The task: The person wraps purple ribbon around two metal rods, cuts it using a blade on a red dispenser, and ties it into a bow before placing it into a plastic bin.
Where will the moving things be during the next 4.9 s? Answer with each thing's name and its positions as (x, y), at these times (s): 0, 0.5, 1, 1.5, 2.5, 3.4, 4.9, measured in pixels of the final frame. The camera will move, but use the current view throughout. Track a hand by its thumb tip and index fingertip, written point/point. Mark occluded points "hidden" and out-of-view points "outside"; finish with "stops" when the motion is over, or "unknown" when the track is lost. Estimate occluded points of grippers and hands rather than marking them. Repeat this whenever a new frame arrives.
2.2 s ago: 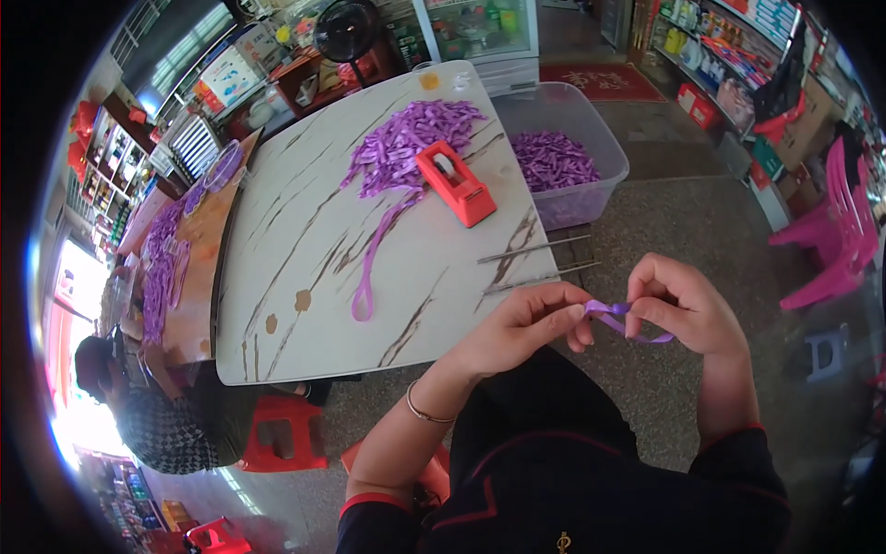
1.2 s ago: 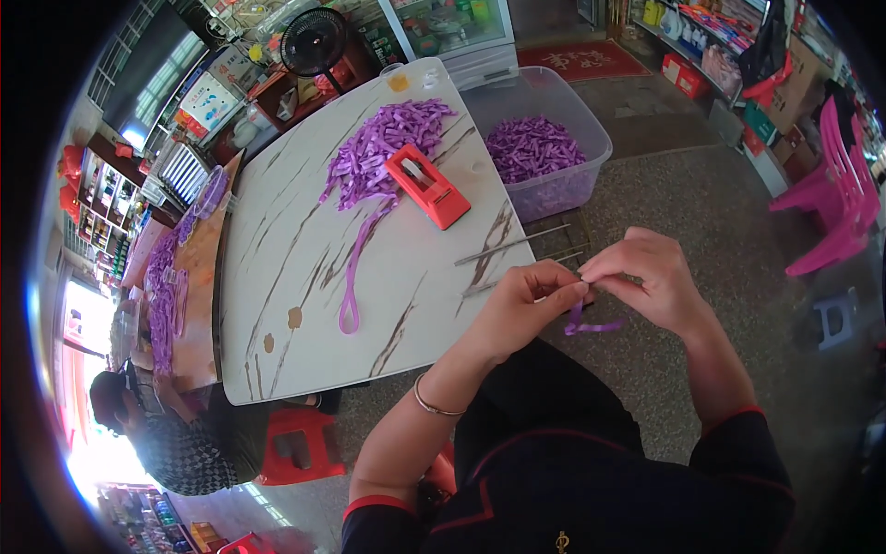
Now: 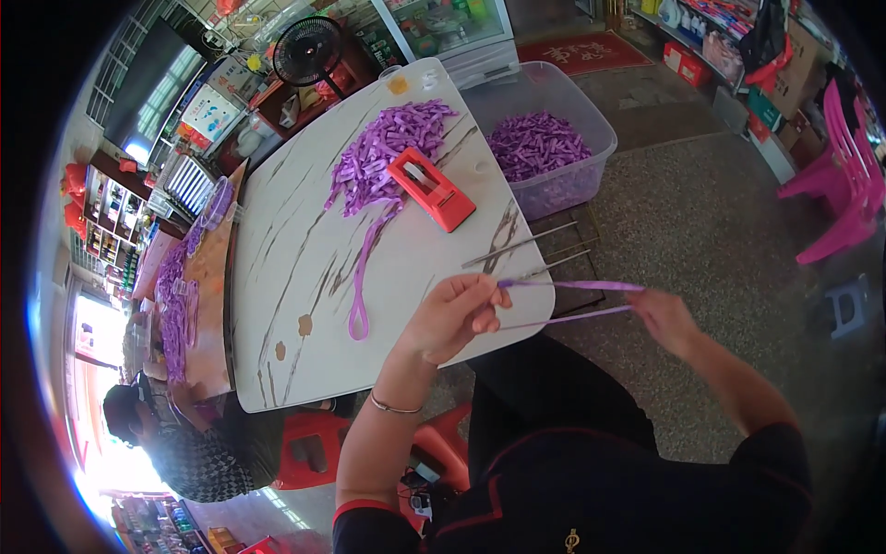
purple ribbon loop: (568, 288) (557, 308) (523, 346) (515, 346) (585, 328) (559, 227) (573, 298)
left hand: (482, 276)/(494, 297) (488, 356)/(492, 372) (497, 331)/(498, 349) (503, 329)/(504, 348) (581, 322)/(577, 334) (531, 229)/(532, 224) (553, 234)/(546, 234)
right hand: (636, 313)/(629, 301) (632, 279)/(625, 243) (551, 325)/(542, 296) (532, 322)/(533, 319) (602, 321)/(603, 330) (585, 234)/(582, 242) (596, 367)/(595, 371)

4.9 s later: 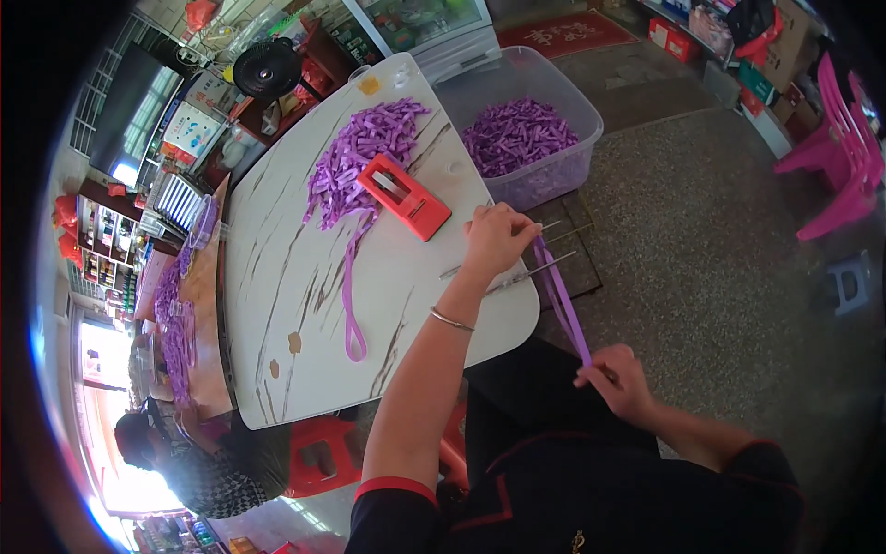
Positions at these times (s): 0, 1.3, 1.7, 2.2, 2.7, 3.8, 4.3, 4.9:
purple ribbon loop: (561, 301) (582, 335) (584, 330) (600, 301) (513, 182) (544, 251) stops
left hand: (537, 232)/(529, 232) (537, 226)/(529, 227) (538, 225)/(533, 227) (538, 226)/(530, 227) (522, 221)/(519, 227) (528, 227)/(525, 231) (527, 225)/(523, 223) (539, 234)/(530, 234)
right hand: (588, 373)/(587, 376) (611, 445)/(606, 440) (614, 438)/(610, 435) (662, 388)/(646, 376) (480, 104)/(465, 114) (576, 246)/(559, 264) (534, 210)/(527, 221) (553, 272)/(556, 276)

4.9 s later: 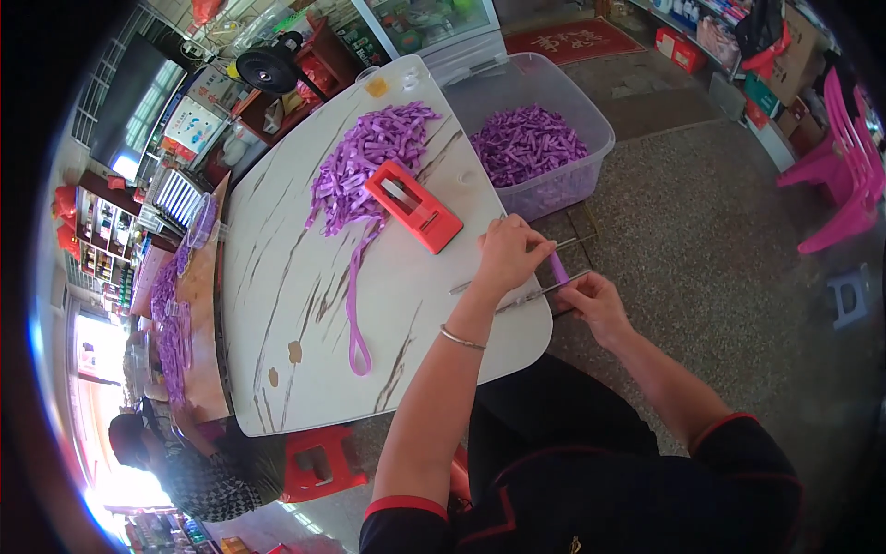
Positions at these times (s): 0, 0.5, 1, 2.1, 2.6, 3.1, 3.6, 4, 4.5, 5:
purple ribbon loop: (559, 269) (561, 261) (559, 263) (559, 270) (562, 286) (558, 271) (566, 277) (564, 271) stops
left hand: (551, 249)/(542, 248) (543, 272)/(555, 275) (560, 300)/(566, 296) (562, 313)/(562, 296) (561, 315)/(571, 290) (560, 316)/(568, 290) stops
right hand: (564, 288)/(567, 292) (570, 285)/(568, 295) (571, 282)/(568, 296) (415, 196)/(425, 199) (451, 226)/(461, 227) (499, 232)/(507, 235) (561, 266)/(569, 260) (567, 267)/(576, 248) (578, 247)/(581, 253) (557, 265)/(544, 271)

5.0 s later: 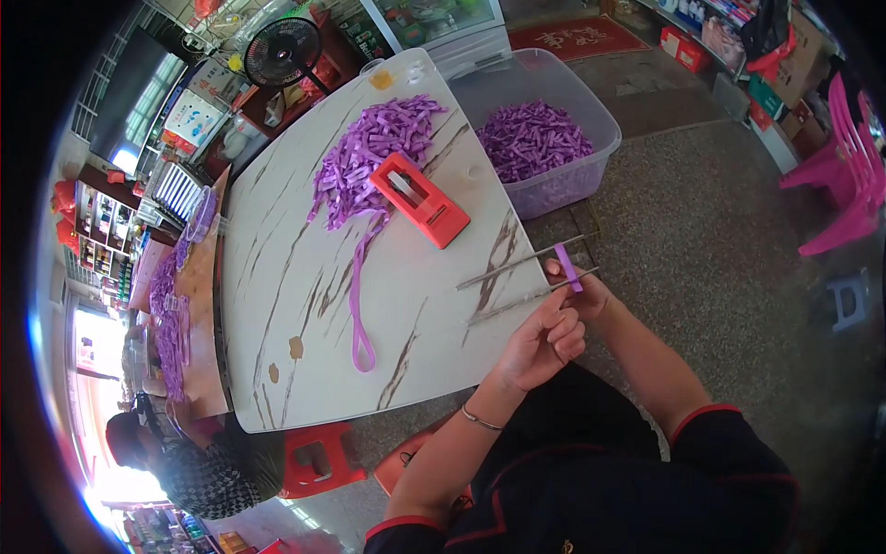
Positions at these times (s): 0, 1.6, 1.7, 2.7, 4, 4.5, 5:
purple ribbon loop: (568, 267) (568, 265) (566, 266) (567, 266) (638, 258) (571, 314) (533, 318)
left hand: (561, 313)/(576, 283) (561, 306)/(577, 290) (560, 306)/(575, 291) (562, 316)/(573, 287) (576, 310)/(593, 285) (552, 323)/(557, 302) (511, 334)/(510, 312)
right hand: (563, 263)/(549, 269) (562, 262)/(551, 276) (560, 260)/(549, 273) (568, 256)/(574, 262) (626, 243)/(621, 264) (586, 303)/(577, 313) (542, 325)/(531, 300)

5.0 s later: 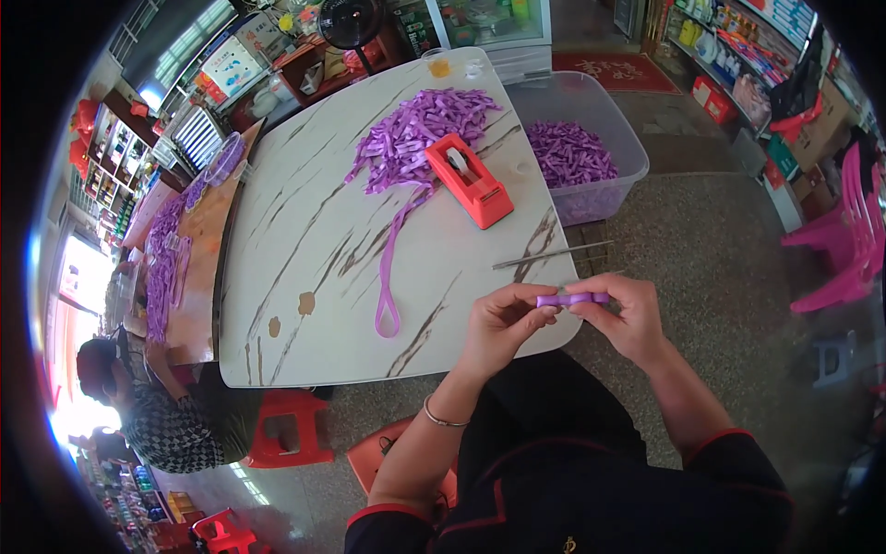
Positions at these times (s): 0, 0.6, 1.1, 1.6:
purple ribbon loop: (385, 263) (385, 263) (432, 208) (543, 295)
left hand: (549, 312)/(551, 291) (406, 161)/(395, 157) (435, 226)/(433, 225) (571, 296)/(571, 291)
right hand: (578, 307)/(574, 282) (522, 333)/(518, 319) (527, 326)/(523, 312) (588, 280)/(570, 264)

